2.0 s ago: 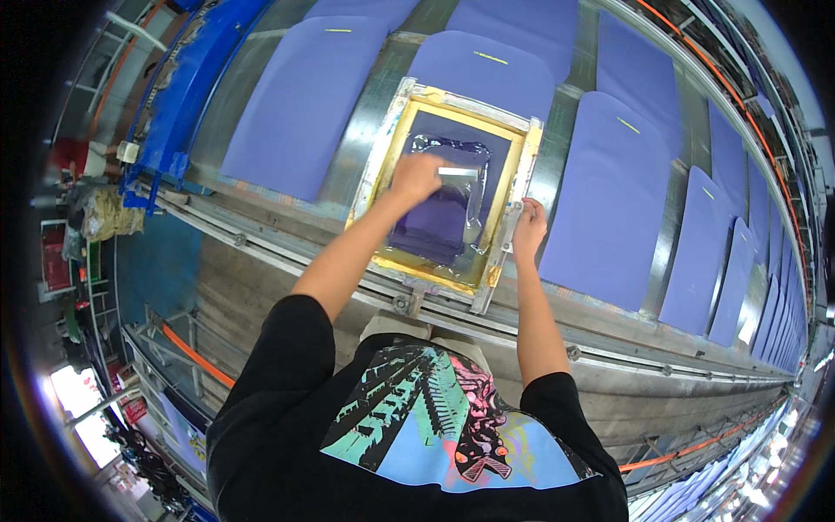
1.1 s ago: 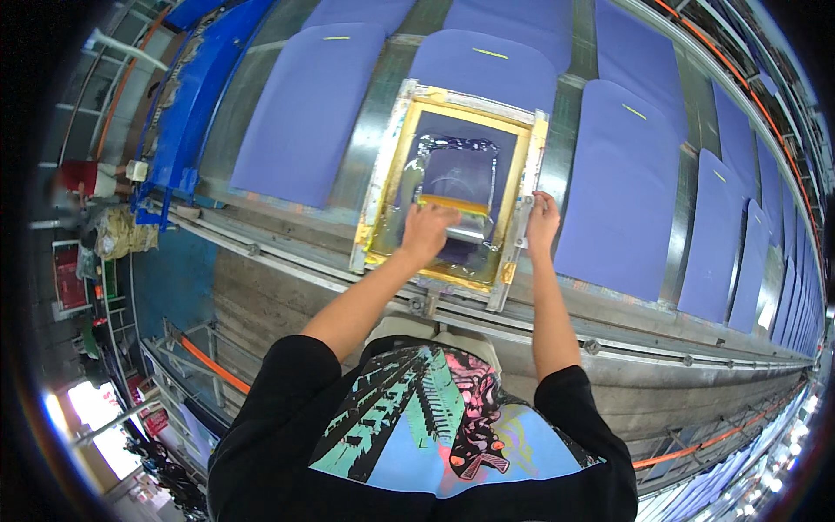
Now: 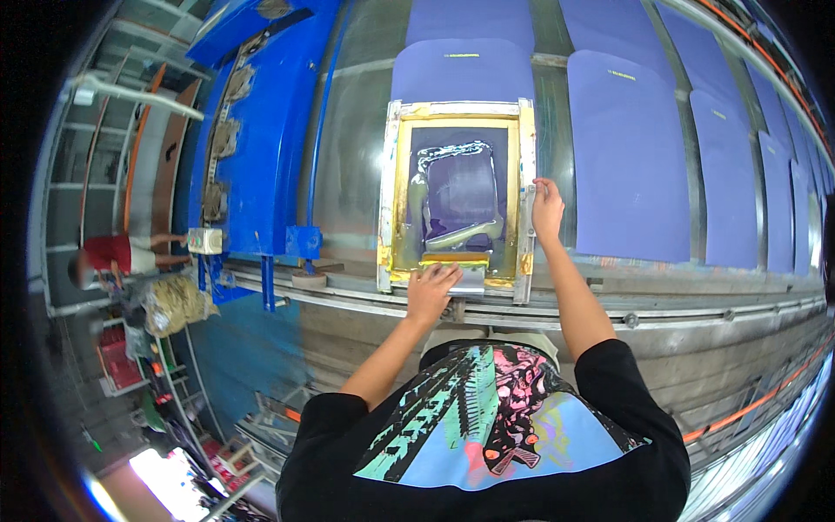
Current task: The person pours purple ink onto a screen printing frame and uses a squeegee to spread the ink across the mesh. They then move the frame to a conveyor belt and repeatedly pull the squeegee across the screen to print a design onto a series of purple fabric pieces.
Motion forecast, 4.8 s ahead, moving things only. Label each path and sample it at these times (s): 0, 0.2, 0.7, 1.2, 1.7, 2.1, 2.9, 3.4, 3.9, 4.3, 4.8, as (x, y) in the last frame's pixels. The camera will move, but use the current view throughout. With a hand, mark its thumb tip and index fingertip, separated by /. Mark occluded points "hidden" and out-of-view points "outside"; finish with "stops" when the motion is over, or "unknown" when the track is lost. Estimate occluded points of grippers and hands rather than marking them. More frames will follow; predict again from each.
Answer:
screen printing frame with yellow-taped border: (457, 198) (459, 194) (458, 193) (460, 193) (461, 192) (454, 189) (201, 301) (160, 356) (176, 376) (159, 310) (161, 216)
metal squeegee with yellow blade: (453, 274) (452, 201) (450, 213) (455, 230) (453, 213) (393, 232) (200, 345) (183, 395) (204, 405) (173, 343) (164, 246)
left hand: (445, 291)/(460, 267) (443, 218)/(455, 198) (441, 219)/(455, 203) (443, 234)/(459, 221) (442, 236)/(459, 214) (390, 233)/(383, 232) (187, 356)/(206, 334) (179, 404)/(187, 396) (199, 411)/(204, 406) (167, 347)/(175, 346) (157, 248)/(163, 249)
right hand: (541, 184)/(538, 183) (542, 184)/(539, 183) (541, 185)/(538, 185) (541, 185)/(538, 184) (540, 184)/(536, 181) (542, 186)/(539, 184) (248, 236)/(260, 203) (156, 299)/(157, 299) (162, 338)/(161, 337) (158, 280)/(160, 277) (164, 201)/(168, 198)

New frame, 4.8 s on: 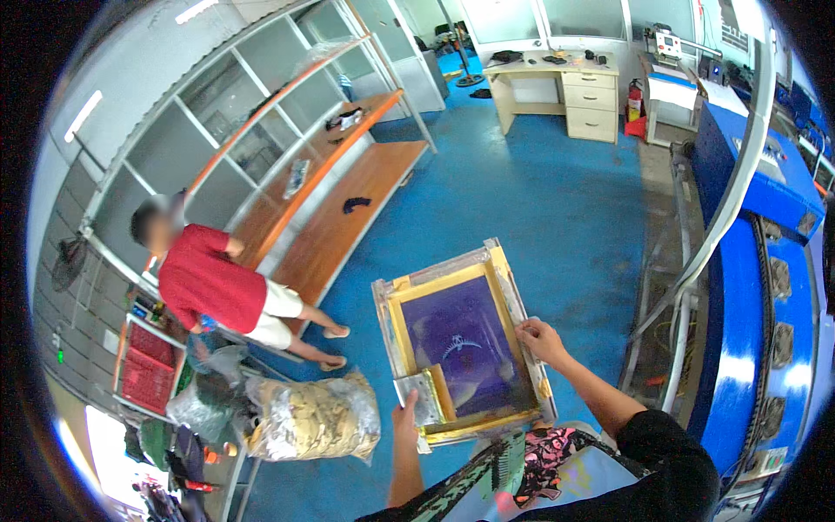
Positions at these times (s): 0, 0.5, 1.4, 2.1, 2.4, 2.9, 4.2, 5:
screen printing frame with yellow-taped border: (462, 346) (482, 210) (584, 115) (655, 98) (688, 107) (733, 124) (817, 205) (813, 225)
metal squeegee with yellow blade: (424, 395) (438, 249) (544, 123) (624, 94) (660, 96) (706, 111) (815, 197) (819, 218)
left hand: (410, 393)/(409, 394) (427, 243)/(433, 248) (539, 114)/(542, 125) (622, 85)/(620, 94) (661, 89)/(659, 97) (708, 103)/(706, 112) (818, 193)/(816, 203) (822, 215)/(819, 222)
right hand: (515, 333)/(517, 330) (523, 199)/(524, 200) (611, 123)/(611, 125) (674, 114)/(674, 115) (703, 123)/(702, 125) (744, 133)/(744, 135) (810, 205)/(812, 213) (801, 227)/(800, 232)

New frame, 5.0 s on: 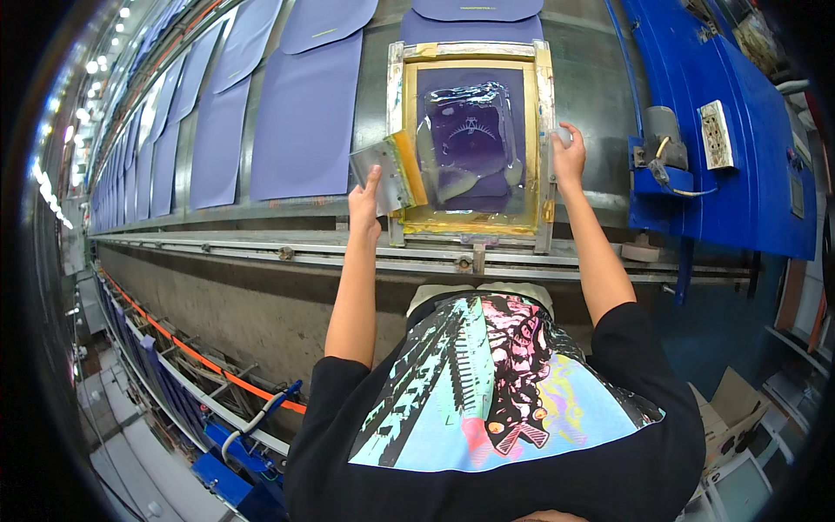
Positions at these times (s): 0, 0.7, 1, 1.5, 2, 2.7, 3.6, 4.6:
screen printing frame with yellow-taped border: (470, 141) (457, 137) (473, 138) (472, 135) (471, 136) (468, 143) (296, 151) (295, 156)
metal squeegee with yellow blade: (388, 174) (458, 105) (474, 126) (467, 122) (467, 131) (470, 186) (284, 202) (293, 130)
left hand: (377, 169)/(379, 175) (448, 110)/(451, 96) (459, 144)/(475, 127) (454, 136)/(469, 124) (452, 149)/(469, 134) (461, 199)/(477, 186) (272, 220)/(279, 203) (282, 142)/(291, 132)
right hand: (553, 132)/(561, 123) (536, 133)/(545, 123) (545, 138)/(553, 128) (546, 139)/(554, 129) (545, 140)/(555, 132) (552, 129)/(553, 125) (349, 131)/(350, 130) (352, 135)/(354, 134)

